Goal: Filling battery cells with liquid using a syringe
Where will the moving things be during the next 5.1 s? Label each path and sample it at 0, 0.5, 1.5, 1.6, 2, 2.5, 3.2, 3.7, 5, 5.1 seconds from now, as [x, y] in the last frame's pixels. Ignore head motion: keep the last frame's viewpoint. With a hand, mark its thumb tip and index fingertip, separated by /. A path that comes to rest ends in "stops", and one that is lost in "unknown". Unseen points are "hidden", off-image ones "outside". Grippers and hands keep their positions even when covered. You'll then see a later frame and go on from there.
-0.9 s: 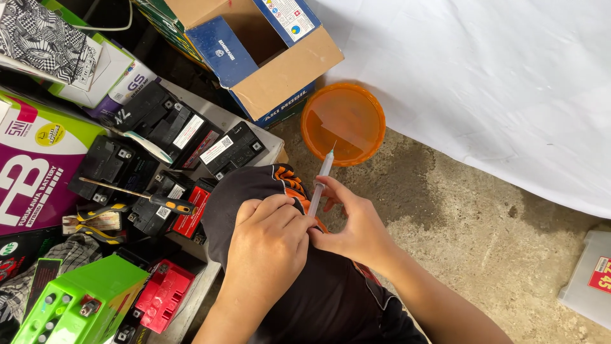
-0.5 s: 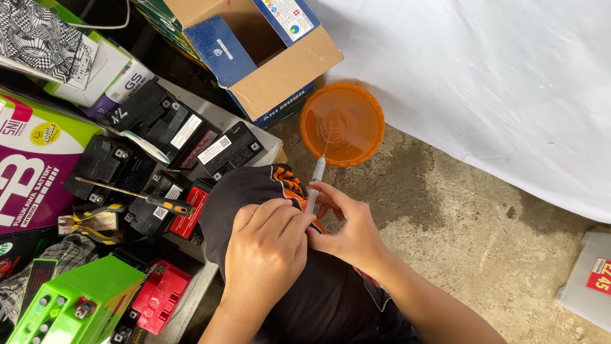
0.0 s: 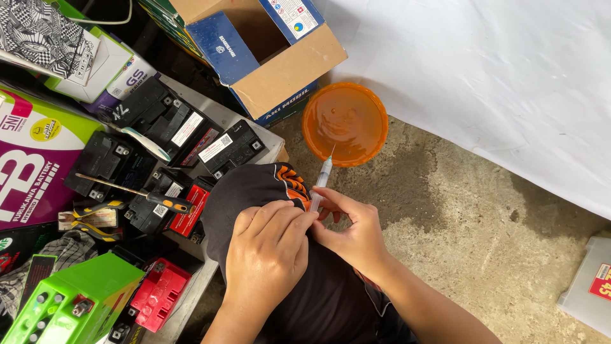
clear plastic syringe: [321, 184] [327, 196] outside outside outside outside outside outside outside outside
left hand: [303, 227]/[312, 211] [296, 242]/[305, 228] outside outside outside outside outside outside outside outside
right hand: [314, 226]/[313, 190] [322, 206]/[325, 186] outside outside outside outside outside outside outside outside

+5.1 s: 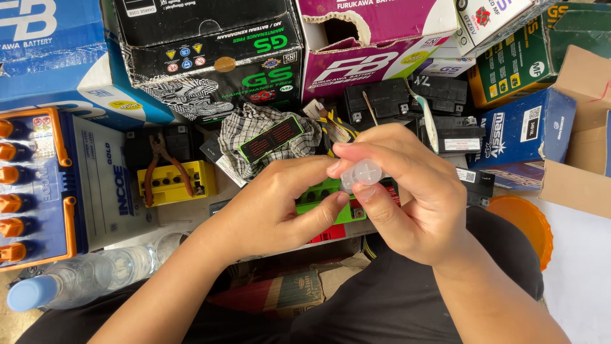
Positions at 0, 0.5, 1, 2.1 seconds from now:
clear plastic syringe: [359, 176] [355, 171] [350, 168] [348, 161]
right hand: [352, 187]/[342, 150] [348, 180]/[335, 145] [344, 176]/[331, 151] [341, 161]/[331, 144]

